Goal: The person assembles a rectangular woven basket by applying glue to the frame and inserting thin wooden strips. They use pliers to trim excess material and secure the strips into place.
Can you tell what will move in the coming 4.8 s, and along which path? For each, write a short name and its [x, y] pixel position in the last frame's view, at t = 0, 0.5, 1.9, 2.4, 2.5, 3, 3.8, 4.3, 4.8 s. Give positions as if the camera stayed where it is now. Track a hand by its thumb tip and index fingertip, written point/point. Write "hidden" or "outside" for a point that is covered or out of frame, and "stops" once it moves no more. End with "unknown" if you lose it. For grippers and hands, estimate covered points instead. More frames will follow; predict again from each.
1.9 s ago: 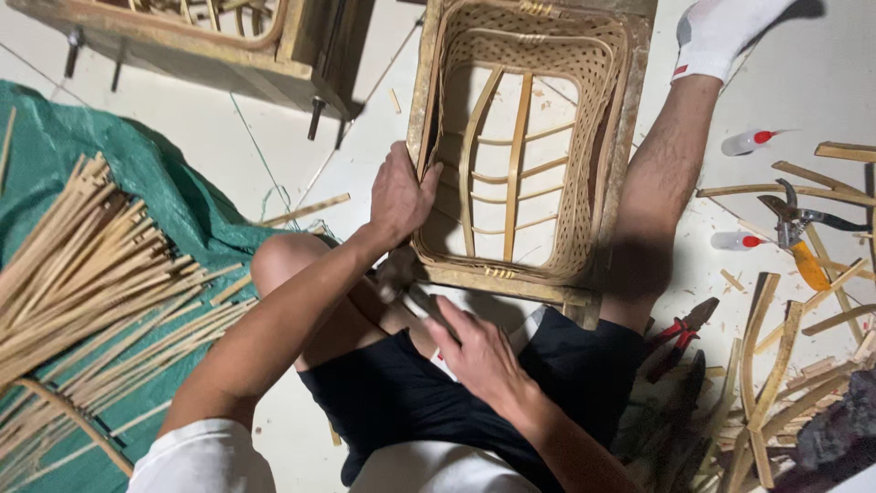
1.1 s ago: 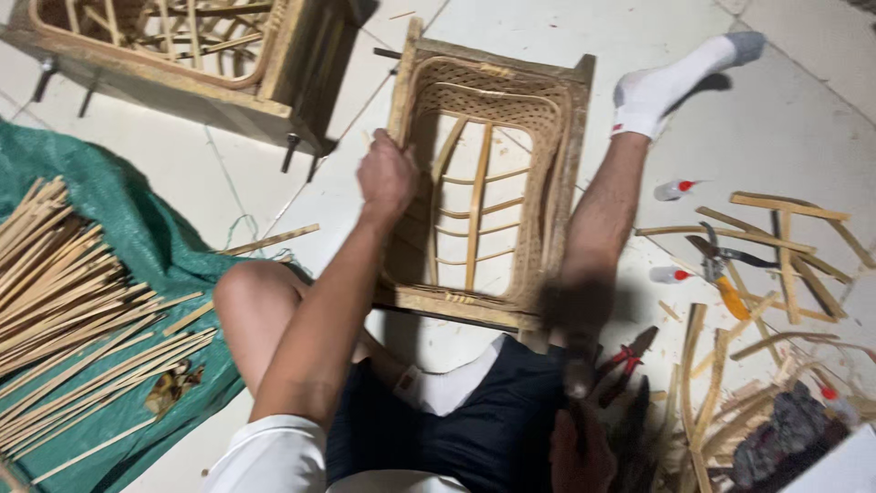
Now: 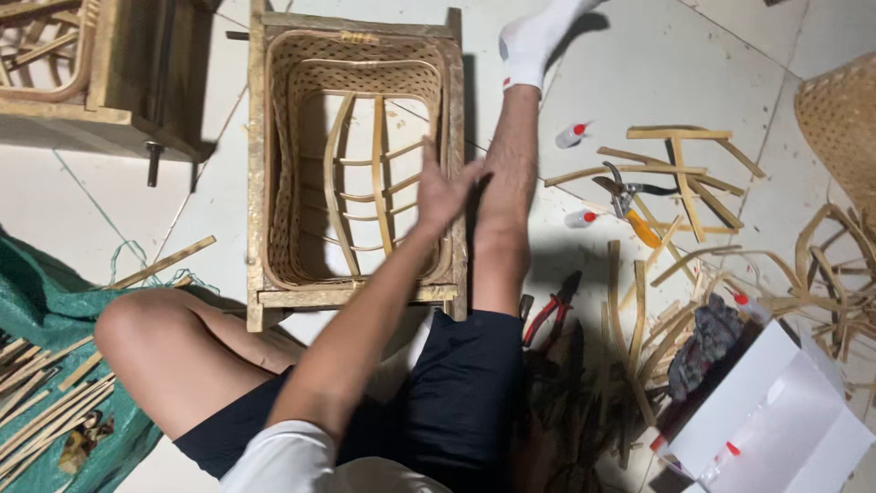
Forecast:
wooden mold frame with woven basket: [359, 167] [361, 174] [355, 173] [358, 175] [359, 175] [359, 175] [361, 179] [363, 180] [358, 186]
wooden-handled knife: [572, 390] hidden [491, 362] [486, 347] [484, 340] [538, 142] [501, 99] [493, 98] [453, 51]
left hand: [479, 166]/[417, 136] [478, 186]/[449, 141] [471, 196]/[431, 140] [469, 192]/[430, 145] [470, 194]/[432, 146] [472, 165]/[419, 136] [473, 177]/[430, 139] [471, 184]/[435, 145] [476, 180]/[428, 140]
right hand: [543, 408]/[552, 402] [578, 329]/[581, 334] [463, 318]/[464, 336] [456, 309]/[465, 319] [452, 308]/[457, 320] [508, 129]/[512, 146] [463, 85]/[479, 108] [465, 96]/[477, 117] [433, 48]/[446, 58]

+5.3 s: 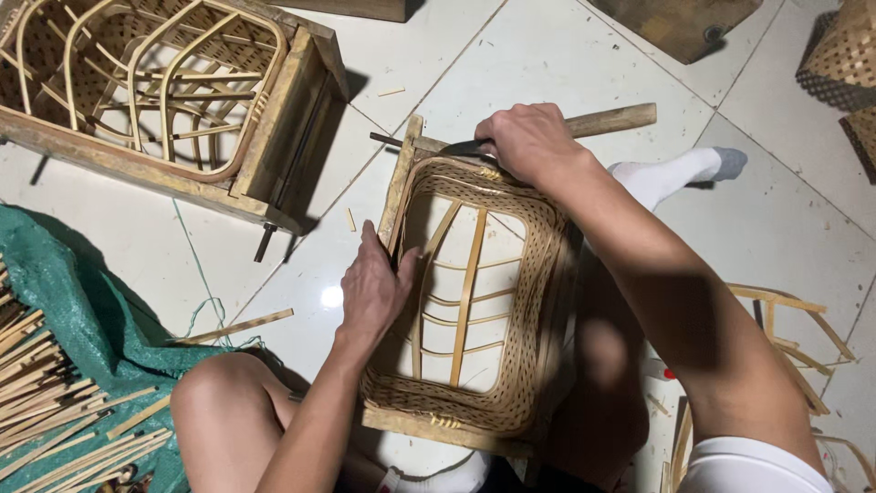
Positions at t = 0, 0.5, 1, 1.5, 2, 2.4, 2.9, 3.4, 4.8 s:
wooden mold frame with woven basket: [468, 299] [465, 292] [449, 288] [463, 264] [461, 270] [468, 273] [463, 269] [463, 266] [438, 268]
wooden-handled knife: [547, 131] [536, 102] [516, 123] [579, 184] [686, 413] [682, 459] outside hidden hidden
left hand: [412, 252]/[366, 224] [392, 257]/[377, 238] [390, 245]/[366, 211] [392, 248]/[377, 238] [385, 259]/[360, 240] [386, 270]/[368, 250] [387, 266]/[364, 248] [392, 266]/[372, 244] [65, 364]/[54, 361]
right hand: [483, 149]/[491, 152] [480, 141]/[484, 144] [489, 132]/[447, 143] [505, 190]/[484, 172] [679, 413]/[693, 389] [667, 462]/[678, 430] outside [533, 265]/[563, 263] [548, 269]/[578, 243]

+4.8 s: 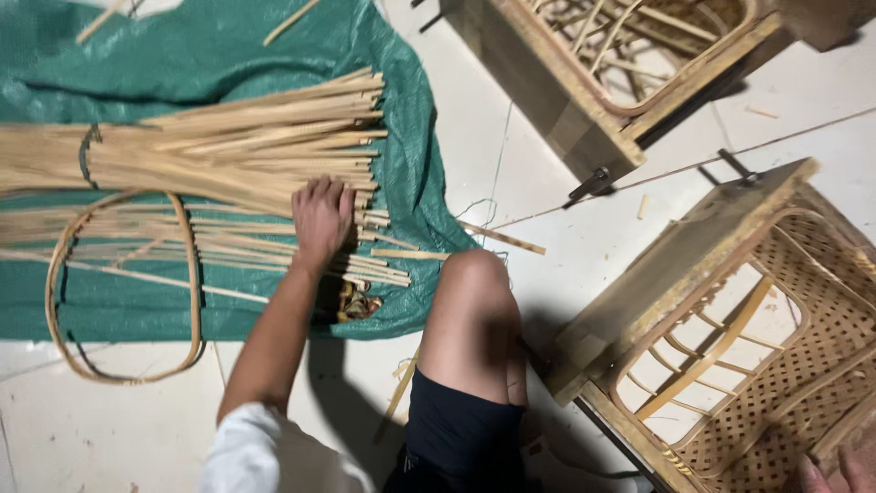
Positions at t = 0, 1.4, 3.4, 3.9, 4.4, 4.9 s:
long thin bamboo strip: hidden hidden [600, 478] outside outside [415, 465]
left hand: [348, 192]/[341, 185] [362, 166]/[369, 151] [429, 150]/[431, 152] [690, 370]/[696, 333] outside [442, 460]/[439, 404]
right hand: [775, 420]/[828, 421] [740, 422]/[761, 407] outside outside outside outside

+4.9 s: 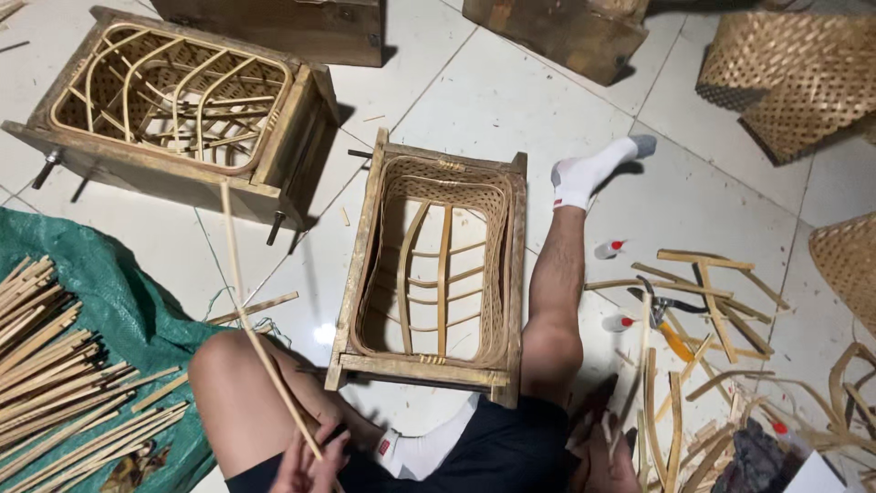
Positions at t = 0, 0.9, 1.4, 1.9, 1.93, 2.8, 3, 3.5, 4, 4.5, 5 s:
wooden mold frame with woven basket: [435, 271] [447, 200] [445, 206] [443, 217] [444, 212] [454, 216] [449, 217] [456, 223] [466, 220] stops
long thin bamboo strip: [315, 449] [438, 302] [441, 313] [447, 322] [448, 319] [434, 326] [431, 329] [439, 331] [472, 318] [462, 330] [461, 323]
left hand: [329, 424]/[299, 392] [378, 216]/[377, 159] [361, 230]/[377, 172] [379, 272]/[372, 212] [385, 269]/[377, 214] [516, 352]/[524, 293] [500, 356]/[501, 323] [503, 358]/[506, 326] [520, 92]/[524, 67] [450, 124]/[446, 131] [431, 131]/[436, 132]
right hand: [596, 298]/[597, 296] [516, 170]/[533, 140] [505, 181]/[521, 153] [508, 187]/[517, 162] [508, 189]/[518, 164] [517, 196]/[527, 175] [519, 198]/[529, 175] [520, 199]/[534, 172] [530, 196]/[545, 166] [510, 212]/[586, 183] [503, 218]/[574, 195]

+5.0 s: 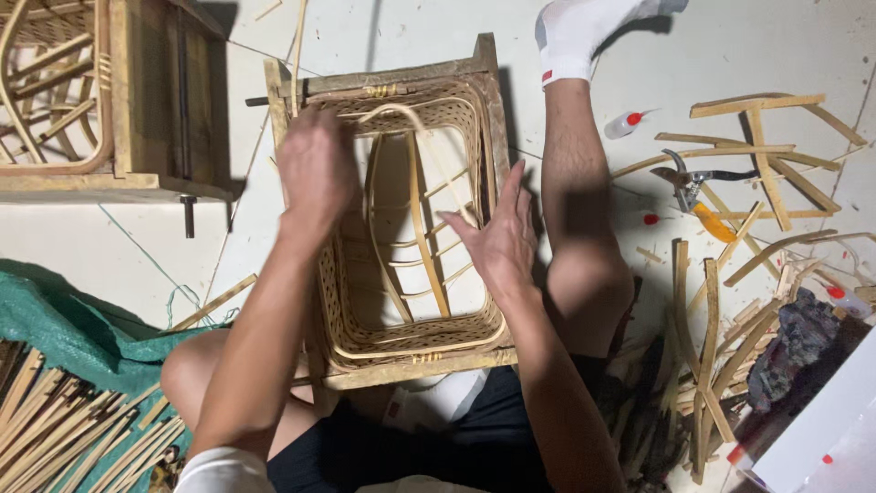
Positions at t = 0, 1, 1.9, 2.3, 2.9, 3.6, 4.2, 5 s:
wooden mold frame with woven basket: [404, 226] [388, 226] [391, 230] [379, 236] [367, 214] [369, 218] [358, 216] [357, 220]
long thin bamboo strip: [418, 351] [411, 356] [409, 355] [397, 357] [381, 336] stops
left hand: [325, 132]/[334, 130] [424, 104]/[407, 48] [438, 107]/[386, 88] [389, 120]/[360, 51] [282, 158]/[253, 107] [275, 181]/[238, 126] [272, 231]/[226, 172] [284, 295]/[242, 236]
right hand: [440, 217]/[523, 164] [467, 142]/[482, 113] [448, 123]/[479, 88] [425, 164]/[488, 96] [326, 380]/[316, 333] [340, 381]/[325, 330] [293, 83]/[293, 65] [349, 97]/[344, 108]

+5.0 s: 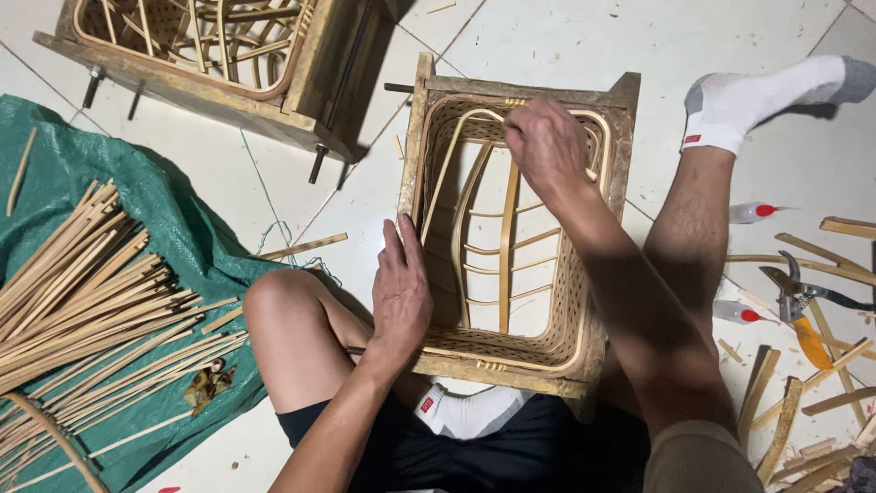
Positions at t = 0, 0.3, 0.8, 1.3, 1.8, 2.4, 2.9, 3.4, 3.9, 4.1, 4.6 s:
wooden mold frame with woven basket: [509, 236] [509, 236] [514, 240] [513, 230] [511, 228] [497, 220] [507, 214] [504, 232] [506, 222] stops
small hammer: hidden hidden hidden hidden hidden hidden [655, 472] [542, 433] [396, 382] [395, 377] [507, 395]
long thin bamboo strip: [490, 359] [489, 366] [497, 361] [499, 357] [498, 355] [486, 348] [497, 348] [485, 356] [481, 347] stops
left hand: [403, 282]/[395, 219] [455, 183]/[383, 142] [443, 147]/[419, 138] [438, 135]/[419, 121] [437, 134]/[415, 113] [435, 132]/[435, 114] [450, 128]/[451, 112] [438, 128]/[422, 110] [435, 127]/[416, 102] [435, 124]/[415, 100] [434, 125]/[408, 97]
right hand: [524, 122]/[515, 130] [492, 122]/[489, 126] [473, 135]/[475, 130] [427, 373]/[427, 331] [407, 337]/[430, 306] [695, 463]/[708, 452] [651, 480]/[669, 479] [623, 459]/[645, 453] [405, 413]/[417, 376] [396, 401]/[412, 365] [509, 431]/[516, 404]

